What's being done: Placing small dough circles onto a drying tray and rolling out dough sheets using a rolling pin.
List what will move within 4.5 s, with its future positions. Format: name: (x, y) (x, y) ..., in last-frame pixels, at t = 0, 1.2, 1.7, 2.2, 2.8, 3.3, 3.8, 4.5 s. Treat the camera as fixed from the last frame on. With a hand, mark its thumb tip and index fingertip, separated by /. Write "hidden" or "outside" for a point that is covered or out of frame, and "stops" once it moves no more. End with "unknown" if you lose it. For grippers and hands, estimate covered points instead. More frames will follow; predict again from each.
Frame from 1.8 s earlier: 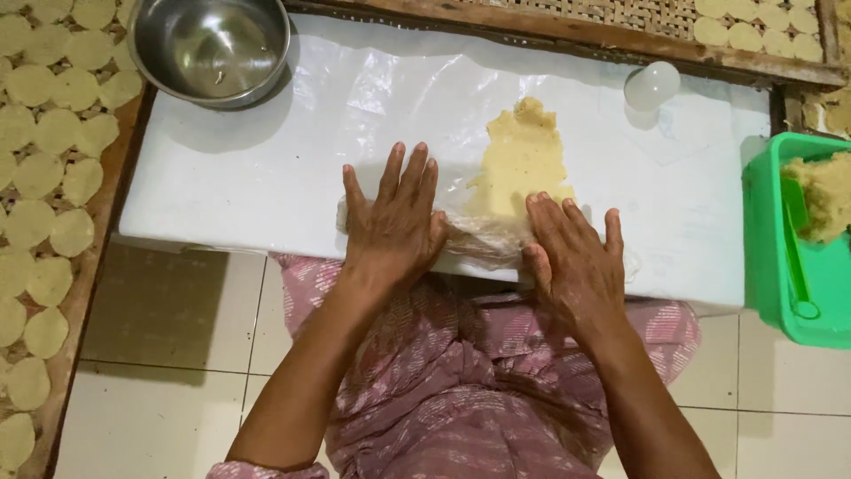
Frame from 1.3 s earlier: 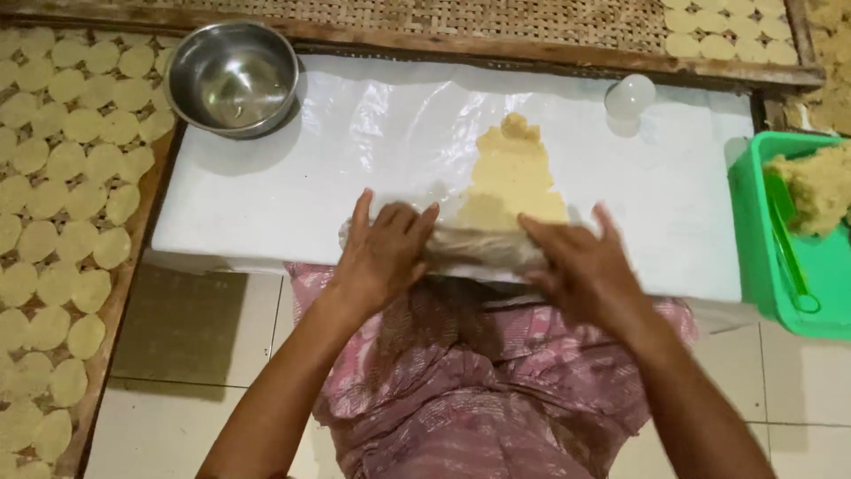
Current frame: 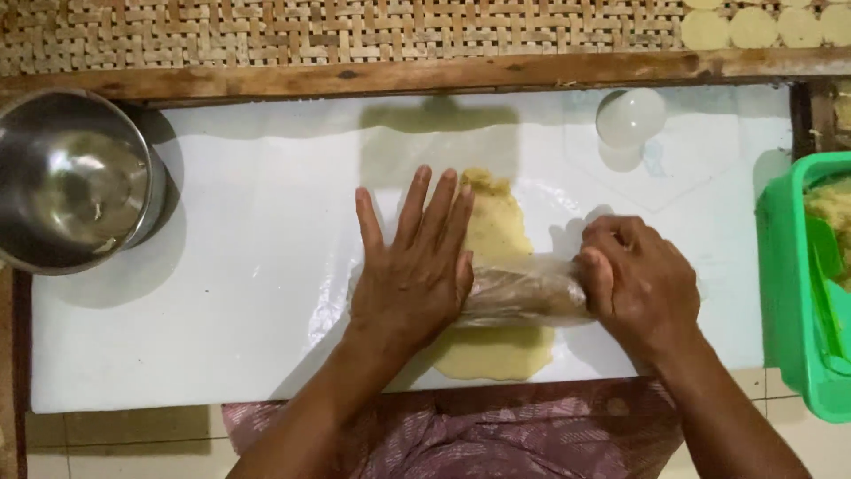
plastic-wrapped wooden rolling pin: (512, 293) (471, 249) (478, 224) (488, 255) (499, 279) (510, 314) (486, 358) (485, 308)
left hand: (471, 258)/(462, 189) (416, 287)/(411, 234) (425, 224)/(384, 158) (467, 290)/(416, 228) (473, 321)/(440, 259) (458, 350)/(455, 303) (418, 360)/(423, 333) (422, 265)/(413, 197)
right hand: (588, 247)/(590, 248) (534, 253)/(528, 204) (494, 166)/(479, 128) (542, 200)/(520, 162) (574, 256)/(561, 198) (572, 335)/(582, 278) (539, 380)/(541, 336) (551, 258)/(543, 212)

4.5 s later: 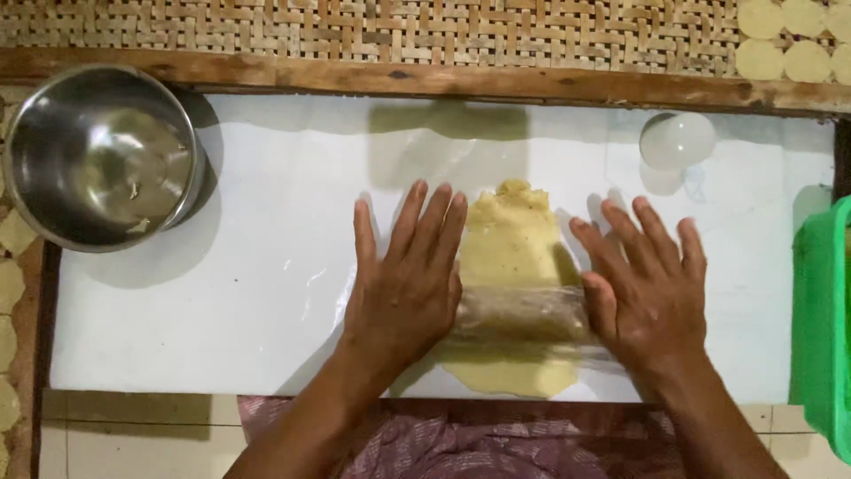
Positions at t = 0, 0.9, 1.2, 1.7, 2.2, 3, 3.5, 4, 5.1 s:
plastic-wrapped wooden rolling pin: (519, 315) (506, 355) (504, 302) (512, 252) (526, 185) (518, 212) (517, 223) (513, 254) (513, 300)
left hand: (457, 268)/(456, 199) (437, 373)/(445, 318) (444, 325)/(442, 262) (468, 245)/(450, 177) (487, 205)/(455, 151) (474, 230)/(451, 171) (469, 178)/(464, 115) (460, 246)/(437, 196) (461, 265)/(440, 201)
right hand: (589, 270)/(581, 223) (563, 378)/(559, 327) (543, 329)/(550, 279) (550, 257)/(552, 209) (573, 224)/(575, 159) (564, 232)/(566, 187) (554, 186)/(545, 132) (559, 232)/(545, 193) (566, 253)/(556, 211)

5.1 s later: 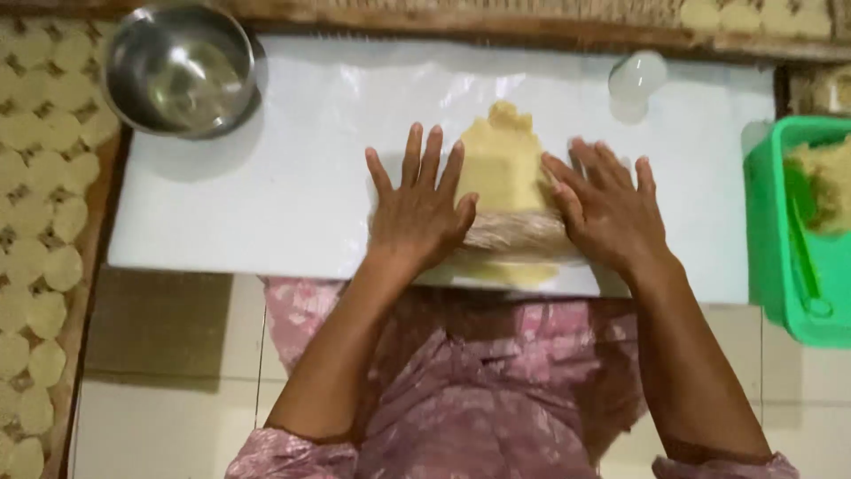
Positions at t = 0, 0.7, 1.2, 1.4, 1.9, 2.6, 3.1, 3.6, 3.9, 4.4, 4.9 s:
plastic-wrapped wooden rolling pin: (512, 234) (513, 274) (508, 267) (518, 265) (526, 198) (540, 188) (517, 230) (526, 155) (534, 105) (536, 122) (531, 160)
left hand: (469, 198)/(453, 150) (465, 262)/(445, 212) (449, 258)/(456, 244) (473, 296)/(466, 241) (488, 175)/(480, 129) (491, 166)/(483, 105) (453, 244)/(472, 195) (495, 146)/(487, 76) (502, 69)/(499, 4) (499, 61)/outside (487, 157)/(464, 110)
right hand: (557, 190)/(549, 163) (575, 257)/(570, 210) (565, 303)/(565, 248) (555, 296)/(580, 252) (594, 163)/(591, 179) (597, 151)/(597, 129) (565, 256)/(584, 208) (565, 146)/(582, 104) (596, 66)/(595, 32) (591, 74)/(591, 30) (585, 149)/(579, 120)

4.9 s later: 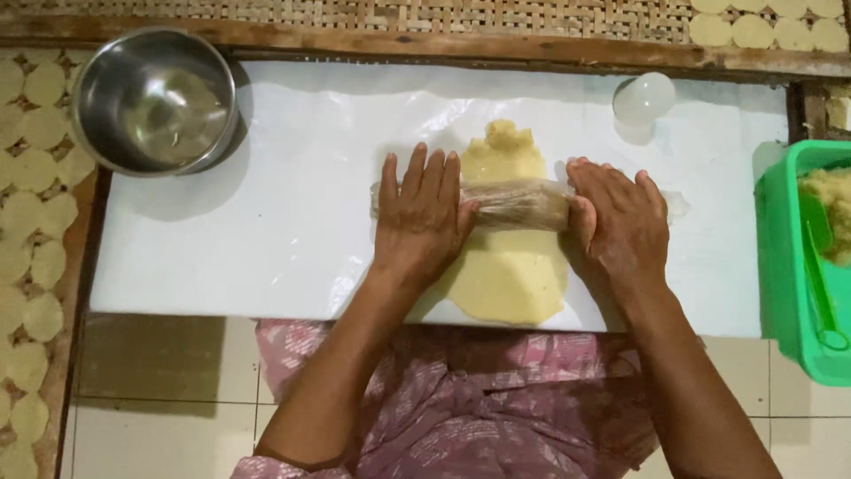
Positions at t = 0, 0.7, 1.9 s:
plastic-wrapped wooden rolling pin: (521, 206) (511, 239) (500, 316)
left hand: (476, 203)/(452, 156) (473, 182)/(458, 124) (455, 306)/(439, 260)
right hand: (575, 198)/(569, 164) (555, 178)/(552, 139) (548, 322)/(562, 268)

